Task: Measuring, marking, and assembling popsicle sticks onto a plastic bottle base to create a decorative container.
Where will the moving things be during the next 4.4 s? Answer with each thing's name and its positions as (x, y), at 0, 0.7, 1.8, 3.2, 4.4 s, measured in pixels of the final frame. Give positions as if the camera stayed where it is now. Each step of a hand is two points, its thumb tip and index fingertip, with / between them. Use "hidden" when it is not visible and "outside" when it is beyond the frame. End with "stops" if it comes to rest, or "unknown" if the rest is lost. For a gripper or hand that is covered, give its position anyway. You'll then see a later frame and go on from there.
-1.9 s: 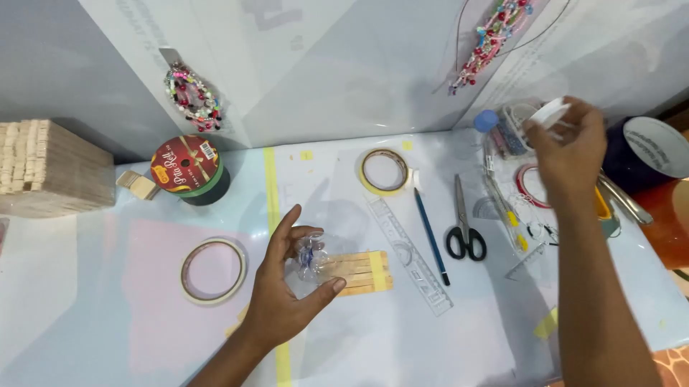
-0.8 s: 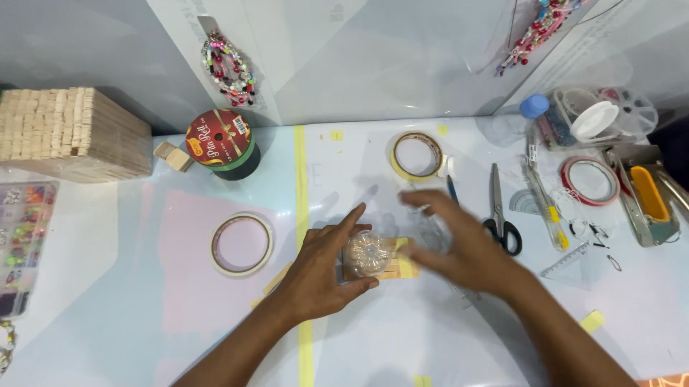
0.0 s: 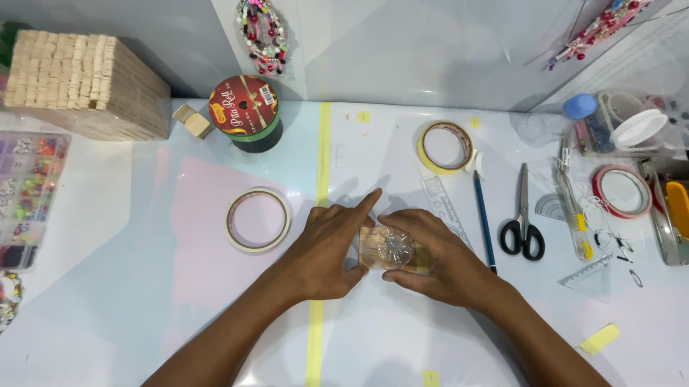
left hand: (357, 270)/(375, 196) (353, 269)/(375, 199) (354, 270)/(375, 198) (382, 254)/(398, 249) (391, 272)/(405, 233)
right hand: (389, 279)/(380, 222) (388, 280)/(380, 223) (390, 277)/(387, 216) (387, 277)/(385, 203) (525, 157)/(541, 130)

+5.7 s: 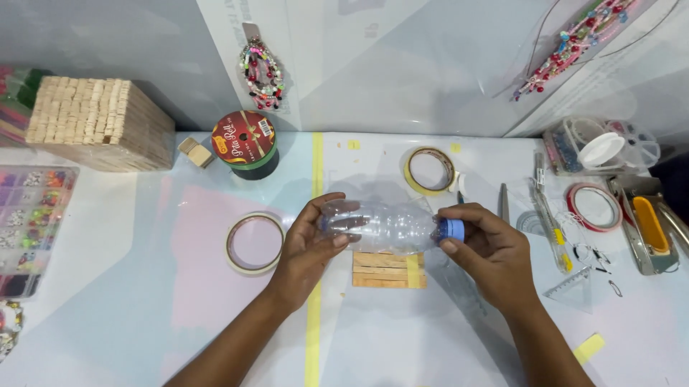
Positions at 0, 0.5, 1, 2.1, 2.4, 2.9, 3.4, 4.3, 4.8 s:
clear plastic bottle base: (351, 223) (354, 228) (357, 232) (346, 210) (344, 201) (341, 200) (341, 200) (344, 205) (353, 211)
clear bottle top with blue cap: (422, 228) (423, 227) (426, 228) (385, 257) (384, 258) (379, 265) (381, 264) (440, 208) (519, 157)
left hand: (345, 238)/(343, 195) (356, 249)/(350, 198) (360, 258)/(359, 202) (359, 230)/(337, 189) (354, 225)/(324, 182) (342, 238)/(300, 173) (337, 232)/(298, 171) (354, 227)/(318, 170) (366, 238)/(333, 175)
right hand: (443, 242)/(443, 215) (447, 237)/(445, 211) (452, 236)/(446, 211) (385, 276)/(380, 233) (386, 286)/(381, 238) (382, 293)/(374, 241) (384, 294)/(376, 227) (460, 199)/(432, 194) (492, 164)/(527, 155)

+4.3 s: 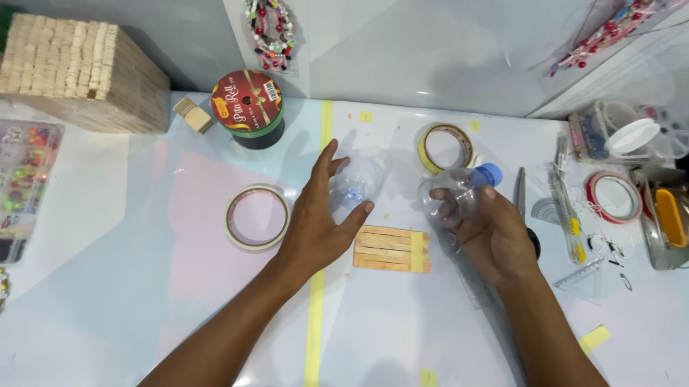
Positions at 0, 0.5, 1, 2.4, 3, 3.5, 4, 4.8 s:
clear plastic bottle base: (356, 184) (368, 191) (361, 190) (377, 196) (388, 239) (381, 241) (384, 237) (395, 229)
clear bottle top with blue cap: (460, 192) (549, 141) (536, 140) (527, 138) stops
left hand: (366, 208)/(330, 143) (380, 221)/(348, 150) (351, 200)/(341, 155) (365, 219)/(358, 163) (341, 252)/(369, 197) (348, 263)/(372, 201) (342, 257)/(372, 196) (379, 244)/(388, 193)
right hand: (484, 184)/(452, 177) (518, 148)/(558, 139) (514, 142)/(552, 137) (382, 241)/(392, 167) (391, 267)/(383, 209) (388, 272)/(378, 214) (389, 273)/(381, 208) (409, 264)/(411, 185)

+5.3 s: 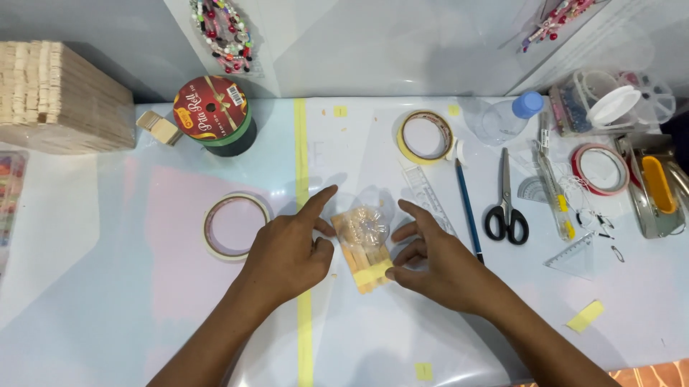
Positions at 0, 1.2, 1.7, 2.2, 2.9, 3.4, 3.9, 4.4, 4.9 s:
blue pencil: (468, 209) (468, 209) (468, 209) (468, 209) (468, 209) (468, 209) (468, 209) (471, 207) (420, 318)
left hand: (320, 241)/(330, 190) (335, 224)/(367, 212) (315, 224)/(346, 191) (318, 226)/(348, 200) (354, 240)/(377, 233) (350, 246)/(376, 236) (347, 244)/(375, 236) (338, 241)/(372, 236) (332, 248)/(374, 231)
right hand: (395, 276)/(403, 207) (404, 244)/(391, 198) (386, 257)/(366, 210) (384, 251)/(363, 216) (384, 238)/(366, 215) (398, 227)/(380, 196) (480, 195)/(477, 176) (472, 197)/(476, 181) (390, 318)/(371, 297)

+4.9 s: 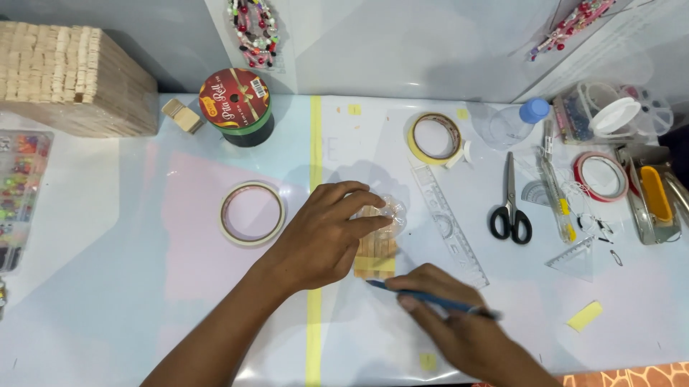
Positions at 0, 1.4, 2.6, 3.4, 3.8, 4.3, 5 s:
blue pencil: (434, 299) (375, 293) (423, 268) (455, 235) (463, 221) (476, 206) (397, 145)
right hand: (401, 302)/(384, 283) (367, 270)/(361, 249) (402, 267)/(389, 250) (432, 238)/(417, 236) (437, 226)/(422, 226) (452, 210)/(437, 206) (382, 164)/(389, 184)

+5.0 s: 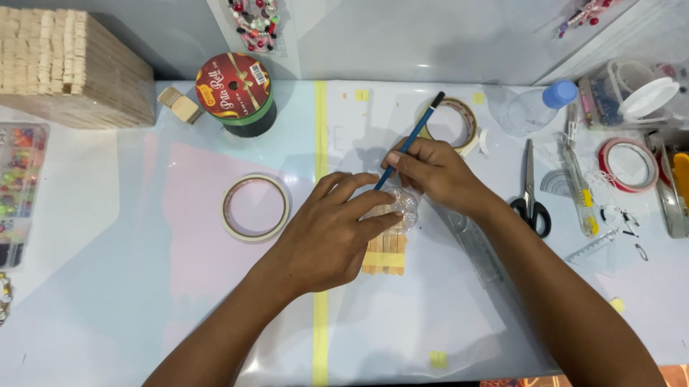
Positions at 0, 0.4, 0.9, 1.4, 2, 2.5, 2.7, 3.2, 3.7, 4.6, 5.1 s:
blue pencil: (409, 142) (399, 137) (386, 135) (380, 134) (394, 132) (429, 145) (449, 156) (469, 186) (476, 204) (473, 225) (512, 181)
left hand: (359, 231)/(396, 216) (358, 230)/(395, 216) (355, 230)/(395, 216) (354, 232)/(397, 216) (358, 231)/(396, 215) (357, 232)/(396, 216) (358, 231)/(397, 215) (358, 232)/(397, 216) (359, 233)/(399, 217) (358, 233)/(399, 216) (403, 263)/(398, 225)
right hand: (390, 156)/(398, 177) (379, 153)/(389, 173) (369, 156)/(374, 174) (365, 158)/(370, 174) (378, 152)/(379, 165) (406, 161)/(404, 176) (422, 167)/(416, 186) (439, 193)/(428, 192) (447, 207)/(434, 199) (445, 227)/(435, 216) (488, 189)/(499, 216)

